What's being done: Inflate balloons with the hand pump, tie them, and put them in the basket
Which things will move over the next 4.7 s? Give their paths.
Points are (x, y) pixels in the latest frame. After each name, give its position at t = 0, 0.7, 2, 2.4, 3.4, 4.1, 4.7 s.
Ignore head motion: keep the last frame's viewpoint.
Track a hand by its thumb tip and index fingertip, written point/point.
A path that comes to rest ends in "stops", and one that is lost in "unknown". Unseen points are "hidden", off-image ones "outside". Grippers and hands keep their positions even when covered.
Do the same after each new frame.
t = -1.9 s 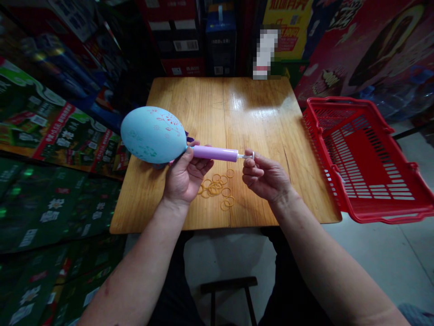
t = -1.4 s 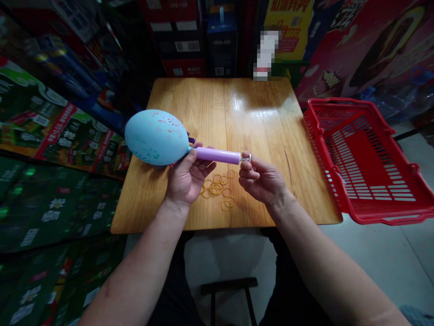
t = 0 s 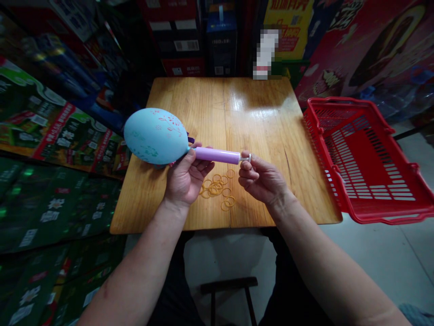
light blue patterned balloon: (156, 136) (155, 137) (156, 139) (160, 140) (146, 136) (109, 136) (137, 141)
purple hand pump: (218, 156) (217, 156) (218, 154) (221, 155) (217, 155) (203, 146) hidden
left hand: (196, 150)/(199, 144) (195, 149)/(200, 145) (197, 150)/(201, 146) (200, 152)/(203, 147) (187, 145)/(188, 142) (155, 140)/(158, 139) (177, 149)/(179, 149)
right hand: (246, 154)/(245, 154) (244, 156)/(243, 155) (248, 156)/(245, 154) (241, 155)/(240, 162) (236, 159)/(238, 166) (217, 160)/(222, 158) (200, 167)/(199, 171)

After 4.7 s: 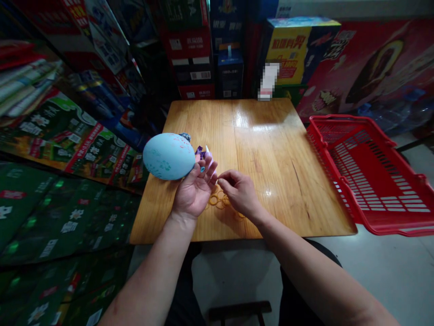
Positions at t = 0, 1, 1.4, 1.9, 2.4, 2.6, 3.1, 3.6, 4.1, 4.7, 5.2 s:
light blue patterned balloon: (169, 157) outside hidden hidden outside outside outside outside outside outside outside
left hand: (200, 163)/(202, 163) outside outside outside outside outside outside outside outside outside outside
right hand: (219, 178)/(217, 182) outside unknown

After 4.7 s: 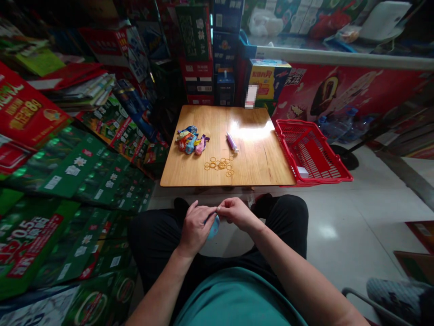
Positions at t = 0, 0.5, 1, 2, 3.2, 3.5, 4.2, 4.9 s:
light blue patterned balloon: (212, 225) (207, 214) (213, 212) (221, 223) (209, 213) (210, 222) stops
yellow rubber band: hidden hidden (233, 169) (221, 195) (208, 191) (212, 198) (207, 194) hidden
left hand: (218, 217)/(217, 210) (208, 197)/(209, 198) (211, 191)/(212, 192) (219, 197)/(219, 197) (202, 192)/(201, 190) (210, 201)/(211, 199) (208, 194)/(205, 192) (208, 198)/(206, 196)
right hand: (214, 209)/(219, 214) (228, 179)/(227, 181) (235, 170)/(232, 171) (218, 194)/(225, 198) (211, 195)/(215, 198) stops

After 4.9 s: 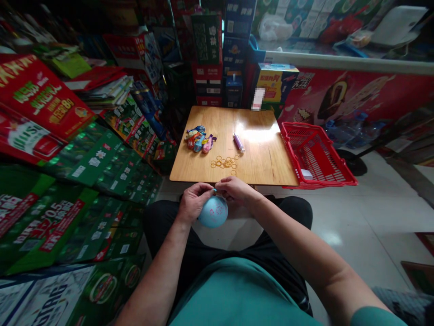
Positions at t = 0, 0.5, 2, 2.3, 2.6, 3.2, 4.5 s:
light blue patterned balloon: (213, 211) (210, 219) (216, 215) (216, 216) (213, 223) (209, 226) (234, 200)
left hand: (215, 191)/(213, 189) (218, 197)/(215, 193) (223, 193)/(221, 192) (223, 195)/(222, 193) (225, 199)/(220, 197) (219, 201)/(223, 201) (261, 179)/(252, 175)
right hand: (215, 189)/(221, 190) (212, 193)/(216, 195) (223, 194)/(227, 196) (222, 194)/(224, 194) (222, 197)/(225, 197) (217, 198)/(217, 199) (267, 186)/(268, 188)

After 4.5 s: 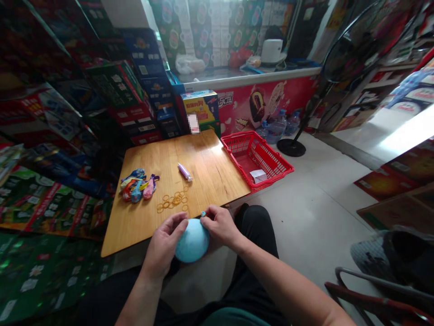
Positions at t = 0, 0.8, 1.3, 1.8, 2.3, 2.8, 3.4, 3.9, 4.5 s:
light blue patterned balloon: (192, 241) (243, 170) (249, 162) stops
pink patterned balloon: (149, 189) (149, 189) (149, 189) (149, 189) (149, 189) (150, 186) (156, 188) (169, 187) (173, 187)
left hand: (188, 220)/(186, 214) (251, 167)/(245, 159) (255, 160)/(252, 152) (251, 163)/(250, 157) (228, 185)/(228, 177) (155, 185)/(154, 183) (149, 180)/(151, 181) (160, 178)/(163, 179) (163, 179)/(162, 181)
right hand: (204, 219)/(205, 222) (261, 164)/(260, 165) (264, 157)/(264, 159) (266, 160)/(267, 160) (248, 164)/(250, 164) (194, 167)/(197, 167) (169, 179)/(172, 177) unknown

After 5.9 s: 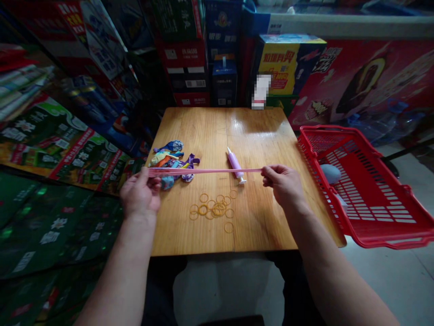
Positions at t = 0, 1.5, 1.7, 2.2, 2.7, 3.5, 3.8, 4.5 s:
purple hand pump: (235, 165) (235, 165) (235, 165) (233, 169) (228, 188) (226, 187) stops
pink patterned balloon: (197, 171) (206, 184) (208, 183) (195, 174) (195, 172) (201, 174) stops
left hand: (154, 166)/(154, 173) (216, 182)/(217, 186) (213, 179)/(213, 180) (202, 171)/(199, 169) (199, 168)/(196, 167) (206, 170)/(201, 170) stops
right hand: (258, 169)/(260, 174) (213, 185)/(215, 189) (219, 181)/(221, 182) (241, 178)/(239, 177) (241, 195)/(237, 196) (239, 197)/(235, 195) (237, 198)/(234, 195) (234, 196)/(233, 203)

